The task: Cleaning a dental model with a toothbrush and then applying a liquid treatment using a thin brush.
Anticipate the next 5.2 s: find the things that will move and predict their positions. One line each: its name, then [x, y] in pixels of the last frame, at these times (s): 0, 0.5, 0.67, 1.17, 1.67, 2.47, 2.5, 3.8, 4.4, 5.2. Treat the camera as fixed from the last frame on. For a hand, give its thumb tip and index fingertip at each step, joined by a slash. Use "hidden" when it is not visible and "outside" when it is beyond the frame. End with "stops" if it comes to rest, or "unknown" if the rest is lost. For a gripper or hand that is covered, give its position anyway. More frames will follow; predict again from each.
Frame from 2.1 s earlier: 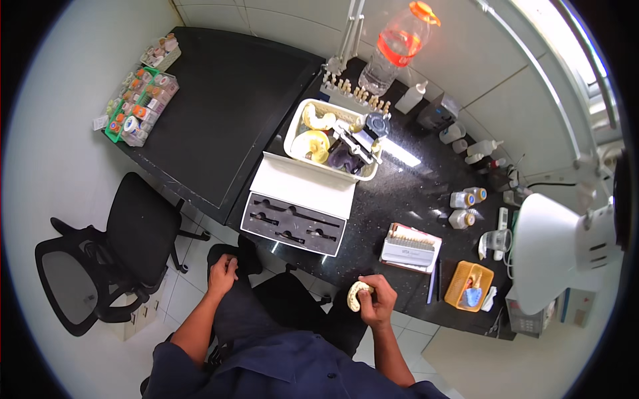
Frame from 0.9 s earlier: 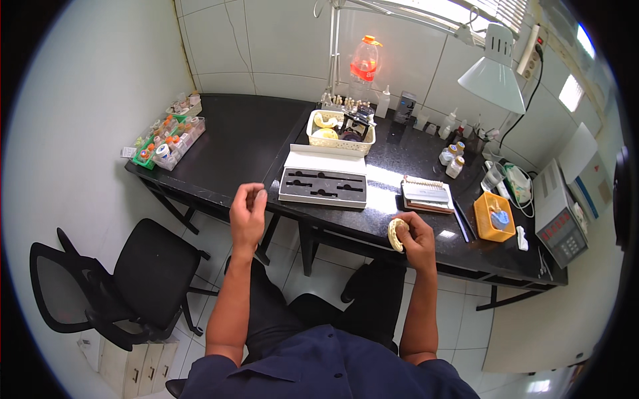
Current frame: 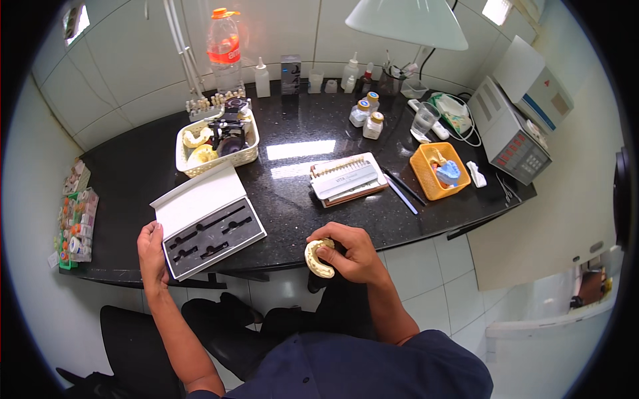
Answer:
cream horseshoe-shaped dental model: [318, 257] [326, 254] [326, 252] [326, 249] [328, 247] [268, 294] [270, 295] [242, 231] [291, 188] [286, 194]
open white box with foam insert: [208, 221] [186, 226] [162, 226] [137, 228] [140, 218] [133, 229] stops
left hand: [155, 222]/[162, 222] [137, 232]/[143, 227] [121, 239]/[126, 236] [108, 246]/[111, 246] [112, 244]/[109, 245] [290, 325]/[263, 257] [292, 326]/[269, 261] [267, 242]/[238, 219] [305, 197]/[294, 169] [303, 212]/[288, 181]
right hand: [315, 250]/[312, 242] [326, 244]/[320, 236] [325, 241]/[319, 234] [323, 239]/[319, 233] [325, 237]/[320, 231] [264, 284]/[272, 270] [264, 286]/[273, 272] [359, 135]/[361, 98] [402, 192]/[403, 184] [401, 188]/[403, 177]

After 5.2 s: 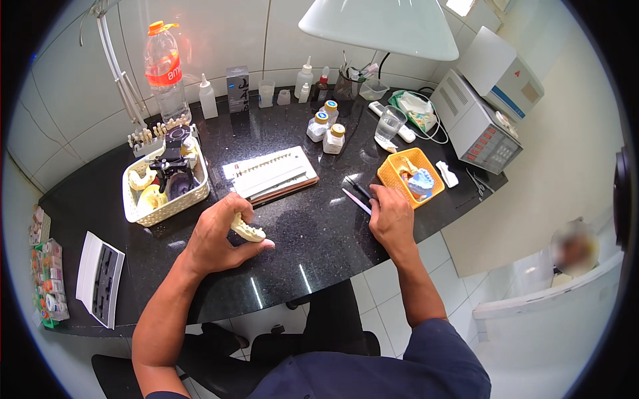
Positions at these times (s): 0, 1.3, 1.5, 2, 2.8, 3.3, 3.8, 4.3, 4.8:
cream horseshoe-shaped dental model: [248, 230] [251, 230] [250, 231] [254, 227] [205, 267] [201, 278] [199, 277] [196, 273] [191, 269]
thin black brush with white end: hidden hidden hidden hidden [260, 177] [260, 225] [259, 234] [258, 226] [256, 256]
left hand: [269, 246]/[248, 216] [271, 248]/[252, 218] [270, 247]/[252, 217] [275, 244]/[253, 213] [234, 276]/[201, 273] [227, 277]/[198, 284] [219, 270]/[195, 280] [215, 270]/[189, 273] [206, 269]/[181, 240]
right hand: [371, 200]/[372, 189] [376, 81]/[372, 66] [368, 83]/[360, 66] [385, 53]/[391, 40] [231, 209]/[228, 220] [230, 247]/[225, 251] [220, 252]/[215, 247] [222, 242]/[215, 235] [221, 266]/[213, 263]

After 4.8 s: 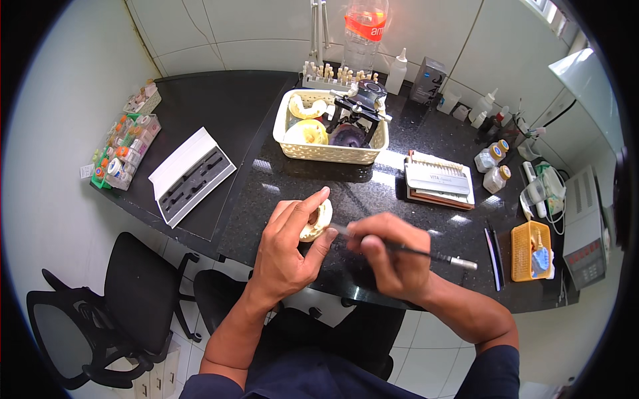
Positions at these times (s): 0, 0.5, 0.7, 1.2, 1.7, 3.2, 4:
cream horseshoe-shaped dental model: [318, 222] [319, 223] [318, 224] [322, 225] [328, 231] stops
thin black brush with white end: [404, 248] [409, 223] [408, 231] [419, 218] [417, 231] [420, 245] [426, 236]
left hand: [332, 232]/[326, 189] [332, 233]/[330, 193] [332, 235]/[331, 192] [336, 240]/[333, 194] [335, 244]/[342, 204] [338, 244]/[343, 205] [344, 245]/[343, 206]
right hand: [362, 238]/[353, 231] [368, 223]/[363, 214] [363, 233]/[357, 222] [376, 213]/[375, 205] [374, 222]/[375, 213] [374, 232]/[376, 218] [387, 221]/[385, 212]

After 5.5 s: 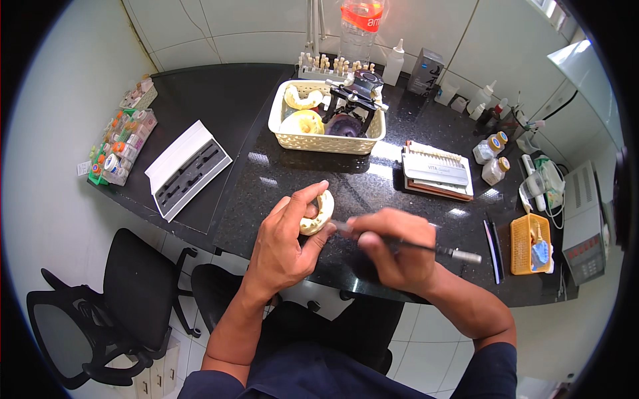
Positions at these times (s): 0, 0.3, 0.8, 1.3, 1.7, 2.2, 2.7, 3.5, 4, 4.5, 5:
thin black brush with white end: [406, 242] [399, 255] [404, 250] [410, 246] [409, 228] [395, 257] [405, 244] [399, 251] [402, 239] [392, 245] [396, 247]
right hand: [355, 238]/[353, 225] [348, 247]/[347, 235] [351, 236]/[353, 225] [355, 244]/[354, 231] [361, 223]/[362, 210] [346, 256]/[345, 240] [357, 237]/[355, 223] [360, 242]/[348, 230] [362, 226]/[354, 209] [349, 242]/[342, 227] [356, 235]/[350, 221]

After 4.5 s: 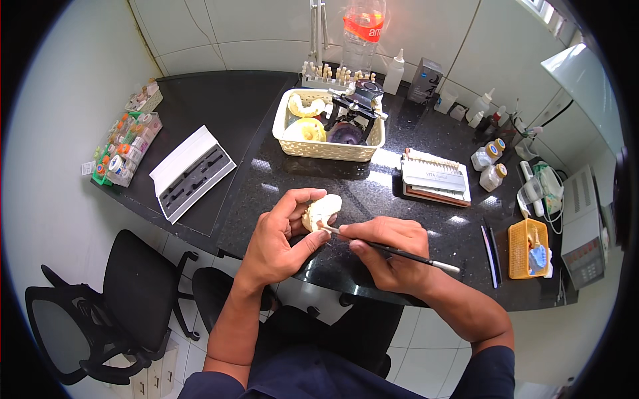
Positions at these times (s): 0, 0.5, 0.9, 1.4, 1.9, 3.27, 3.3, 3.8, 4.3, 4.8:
thin black brush with white end: [389, 248] [394, 250] [405, 238] [389, 259] [386, 262] [384, 252] [377, 254] [405, 216] [424, 215] [402, 235]
left hand: [326, 233]/[322, 195] [326, 235]/[322, 194] [328, 233]/[321, 196] [326, 234]/[321, 194] [325, 231]/[318, 193] [323, 232]/[313, 195] [324, 232]/[314, 195] [322, 233]/[312, 196] [328, 228]/[318, 191] [332, 230]/[326, 176]
right hand: [348, 246]/[342, 231] [355, 238]/[349, 225] [357, 226]/[356, 209] [342, 249]/[338, 236] [349, 246]/[341, 236] [347, 239]/[343, 222] [342, 246]/[337, 231] [372, 205]/[369, 192] [393, 200]/[387, 191] [378, 221]/[367, 212]

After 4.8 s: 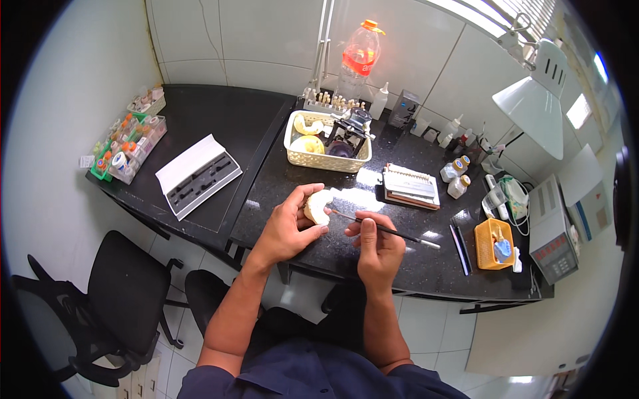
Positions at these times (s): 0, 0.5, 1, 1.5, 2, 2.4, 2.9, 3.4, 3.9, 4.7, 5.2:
cream horseshoe-shaped dental model: [318, 206] [319, 210] [321, 211] [321, 210] [311, 209] [306, 207] [299, 208] [299, 211] [298, 209] [274, 210] [278, 211]
thin black brush with white end: [384, 228] [380, 237] [379, 230] [373, 233] [373, 233] [381, 240] [416, 242] stops
toothbrush with pink head: hidden hidden hidden hidden hidden hidden hidden hidden [564, 171] [320, 190] [284, 214]
left hand: [326, 229]/[321, 185] [326, 231]/[323, 192] [324, 232]/[327, 193] [321, 230]/[323, 195] [314, 229]/[313, 192] [307, 227]/[307, 191] [301, 229]/[297, 191] [304, 230]/[297, 194] [303, 230]/[295, 191] [284, 226]/[272, 196] [285, 227]/[274, 200]
right hand: [366, 218]/[356, 212] [352, 220]/[346, 215] [357, 218]/[350, 214] [350, 225]/[342, 221] [350, 219]/[347, 206] [394, 250]/[384, 228] [456, 195]/[456, 184] [495, 148]/[506, 146] [561, 162]/[559, 161] [335, 198]/[322, 180] [308, 224]/[282, 212]

